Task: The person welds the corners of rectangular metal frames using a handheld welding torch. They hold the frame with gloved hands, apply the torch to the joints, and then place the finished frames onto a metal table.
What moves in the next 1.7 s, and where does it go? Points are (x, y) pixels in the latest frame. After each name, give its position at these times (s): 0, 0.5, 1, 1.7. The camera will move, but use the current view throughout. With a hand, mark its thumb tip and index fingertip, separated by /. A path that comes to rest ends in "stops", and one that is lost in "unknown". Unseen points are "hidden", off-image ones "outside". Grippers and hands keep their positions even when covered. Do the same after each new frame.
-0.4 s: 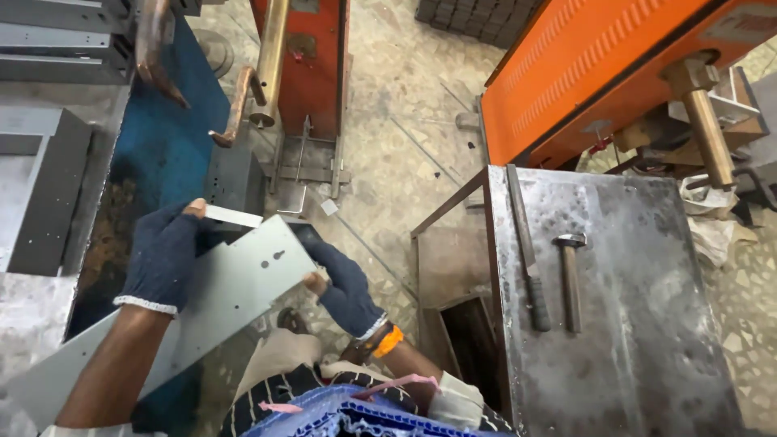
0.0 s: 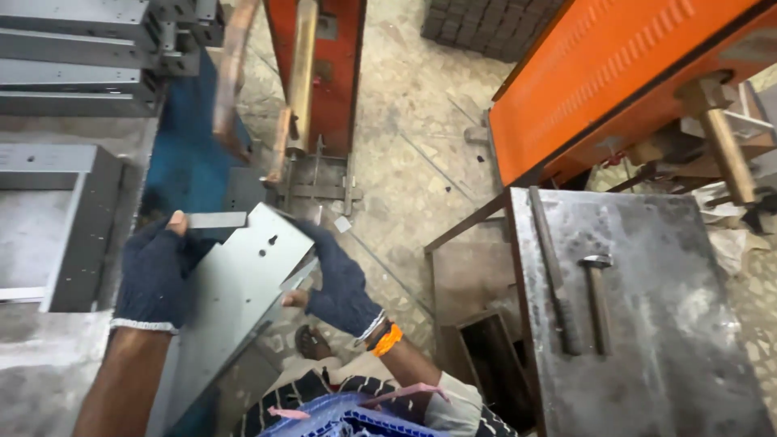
grey sheet metal frame: (225, 301) (192, 266) (196, 261) (201, 257)
small flat metal strip: (216, 220) (193, 170) (193, 169) (231, 220)
left hand: (179, 222)/(199, 232) (150, 159)/(162, 167) (153, 168)/(166, 170) (213, 219)/(228, 202)
right hand: (277, 302)/(305, 223) (247, 239)/(279, 162) (253, 227)/(280, 154) (249, 221)/(259, 218)

